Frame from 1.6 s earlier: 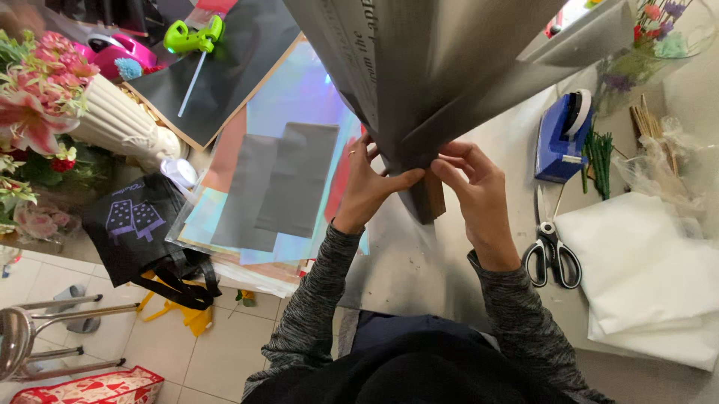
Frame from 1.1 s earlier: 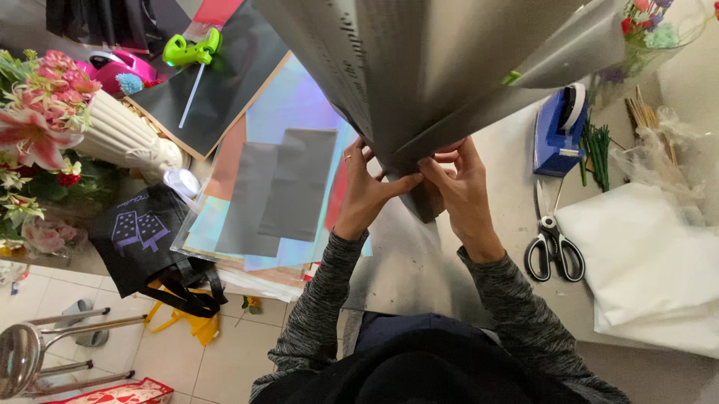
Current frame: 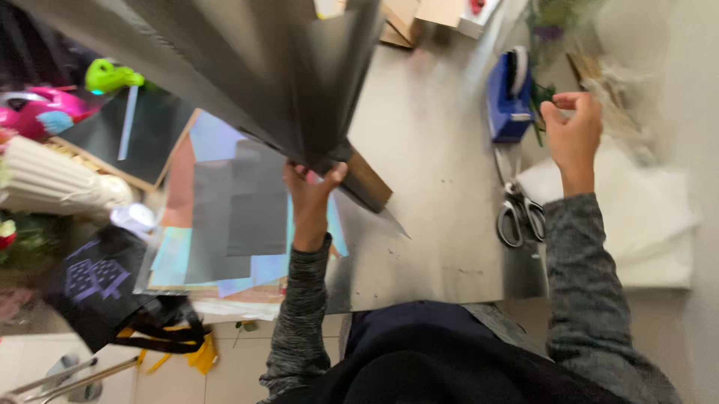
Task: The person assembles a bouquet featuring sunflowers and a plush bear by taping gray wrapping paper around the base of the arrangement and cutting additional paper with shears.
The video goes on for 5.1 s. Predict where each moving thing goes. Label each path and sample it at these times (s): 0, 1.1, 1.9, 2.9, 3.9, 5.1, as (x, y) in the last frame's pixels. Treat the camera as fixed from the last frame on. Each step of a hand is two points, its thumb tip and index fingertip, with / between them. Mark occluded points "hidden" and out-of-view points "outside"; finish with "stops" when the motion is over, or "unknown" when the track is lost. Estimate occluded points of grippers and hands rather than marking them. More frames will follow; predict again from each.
gray-wrapped bouquet with sunflowers and plush bear: (281, 73) (324, 79) (333, 74) (324, 66) (316, 74) (295, 53)
left hand: (341, 171)/(307, 154) (371, 148)/(331, 129) (378, 156)/(336, 132) (379, 165)/(311, 133) (368, 148)/(287, 121) (365, 160)/(289, 133)
right hand: (539, 107)/(548, 103) (521, 133)/(526, 134) (375, 157)/(430, 112) (384, 147)/(444, 87) (377, 138)/(386, 121) (357, 143)/(370, 136)

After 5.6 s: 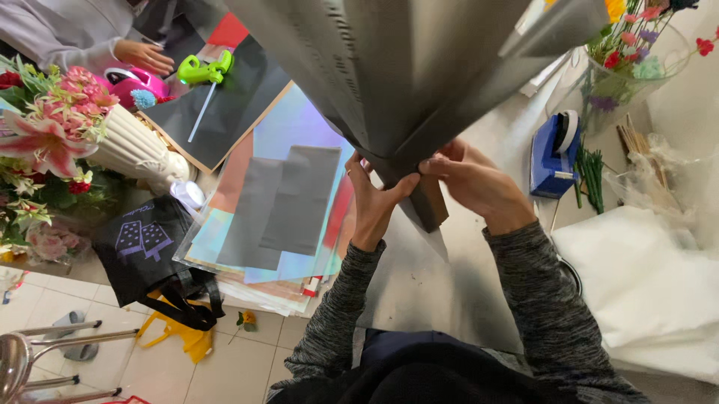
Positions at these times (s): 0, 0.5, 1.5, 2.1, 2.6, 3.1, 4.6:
gray-wrapped bouquet with sunflowers and plush bear: (404, 79) (405, 71) (452, 89) (430, 97) (293, 105) (259, 104) (379, 99)
left hand: (413, 181)/(364, 149) (424, 167)/(363, 146) (406, 151)/(410, 155) (408, 173)/(438, 176) (370, 153)/(384, 136) (353, 148)/(363, 140) (402, 151)/(417, 163)
right hand: (414, 167)/(426, 151) (416, 193)/(435, 157) (478, 190)/(482, 159) (476, 211)/(471, 185) (479, 198)/(482, 190) (448, 229)/(452, 220) (423, 153)/(416, 154)

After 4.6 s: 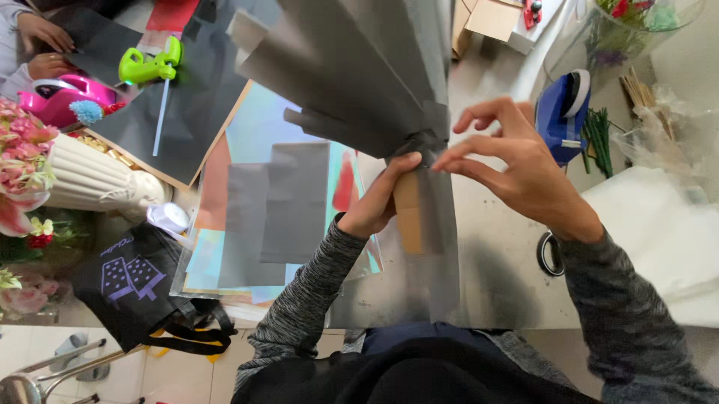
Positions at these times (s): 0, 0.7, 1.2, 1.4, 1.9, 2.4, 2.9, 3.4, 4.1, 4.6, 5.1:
gray-wrapped bouquet with sunflowers and plush bear: (376, 95) (412, 92) (425, 93) (421, 94) (404, 104) (433, 98) (448, 126) (442, 130) stops
small gray wrapping paper sheet: (295, 202) (295, 202) (295, 202) (295, 202) (295, 202) (295, 202) (295, 202) (298, 204) (346, 255) (449, 251) (440, 230)
left hand: (417, 161)/(432, 168) (441, 178)/(459, 184) (440, 179)/(465, 190) (440, 182)/(460, 185) (409, 181)/(431, 175) (436, 188)/(379, 169) (366, 226)/(356, 210) (299, 262)/(296, 260) (298, 316)/(278, 290) (362, 247)/(386, 224) (385, 211)/(385, 212)
right hand: (450, 170)/(441, 171) (446, 167)/(434, 150) (439, 174)/(447, 172) (446, 166)/(435, 173) (443, 168)/(434, 158) (422, 238)/(443, 184) (477, 219)/(475, 196) (471, 209)/(483, 187) (364, 240)/(355, 238) (437, 214)/(436, 233) (475, 200)/(435, 209)

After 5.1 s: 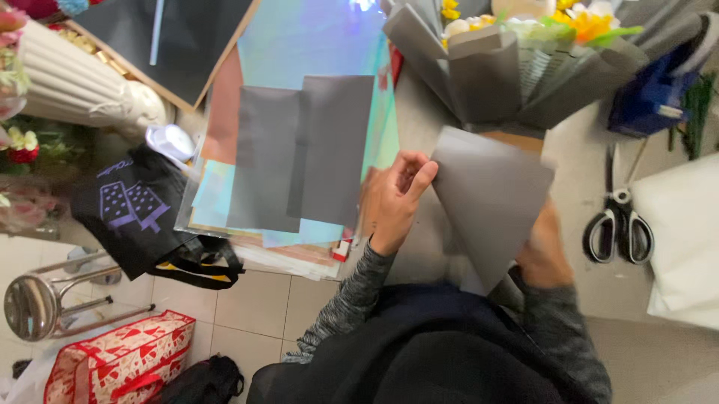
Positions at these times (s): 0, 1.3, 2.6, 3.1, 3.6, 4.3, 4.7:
small gray wrapping paper sheet: (491, 200) (503, 207) (530, 229) (530, 222) (525, 227) (510, 212) (467, 172)
left hand: (434, 170)/(432, 171) (467, 183)/(454, 180) (532, 232)/(533, 225) (525, 237)/(499, 212) (522, 233)/(484, 175) (486, 163)/(476, 152) (386, 116)/(386, 109)
right hand: (554, 173)/(494, 174) (560, 187)/(560, 183) (550, 233)/(547, 235) (548, 232)/(564, 221) (542, 230)/(545, 223) (575, 204)/(604, 143) (552, 235)/(553, 225)

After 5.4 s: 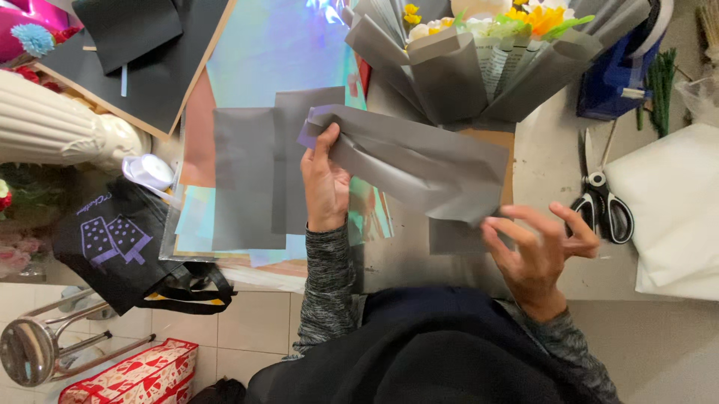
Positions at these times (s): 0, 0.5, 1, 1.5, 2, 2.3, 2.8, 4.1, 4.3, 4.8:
small gray wrapping paper sheet: (416, 166) (430, 173) (419, 178) (445, 204) (445, 226) (448, 224) (464, 223) (465, 244) stops
left hand: (334, 132)/(336, 124) (339, 131)/(342, 132) (329, 129)/(331, 132) (442, 171)/(428, 162) (448, 193)/(437, 190) (446, 185)/(436, 184) (461, 185)/(448, 185) (464, 200)/(451, 202) (464, 199)/(448, 203) (472, 201)/(461, 201)
right hand: (483, 225)/(497, 230) (503, 231)/(490, 245) (498, 212)/(511, 220) (651, 145)/(663, 142) (633, 88)/(636, 87) (644, 94)/(646, 94) (633, 116)/(636, 121) (493, 230)/(487, 207) (498, 214)/(490, 210) (497, 202)/(505, 203)

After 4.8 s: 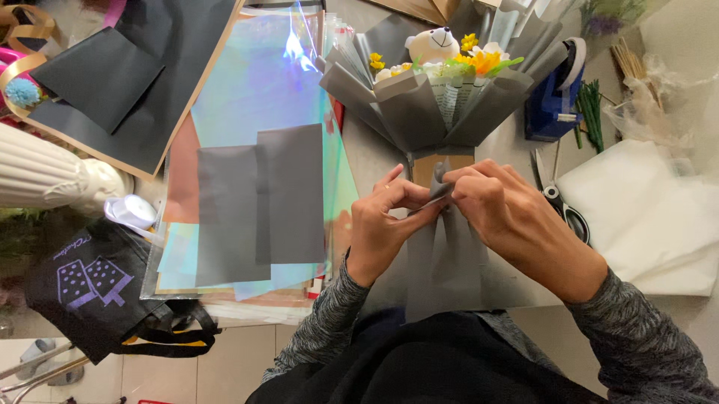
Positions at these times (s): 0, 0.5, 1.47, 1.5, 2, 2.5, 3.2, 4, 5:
small gray wrapping paper sheet: (443, 247) (435, 251) (460, 230) (462, 228) (467, 216) (470, 216) (477, 216) (476, 218) (472, 221)
left hand: (442, 208)/(432, 208) (441, 209)/(433, 208) (446, 177)/(439, 173) (446, 174)/(439, 170) (456, 173)/(456, 162) (456, 165)/(453, 154) (463, 170)/(454, 157) (478, 174)/(458, 152) (479, 179)/(460, 150)
right hand: (462, 205)/(467, 203) (446, 209)/(475, 168) (455, 174)/(463, 167) (455, 171)/(463, 164) (463, 149)/(470, 149) (465, 149)/(489, 153) (496, 279)/(525, 283) (469, 275)/(470, 291) (472, 283)/(477, 281)

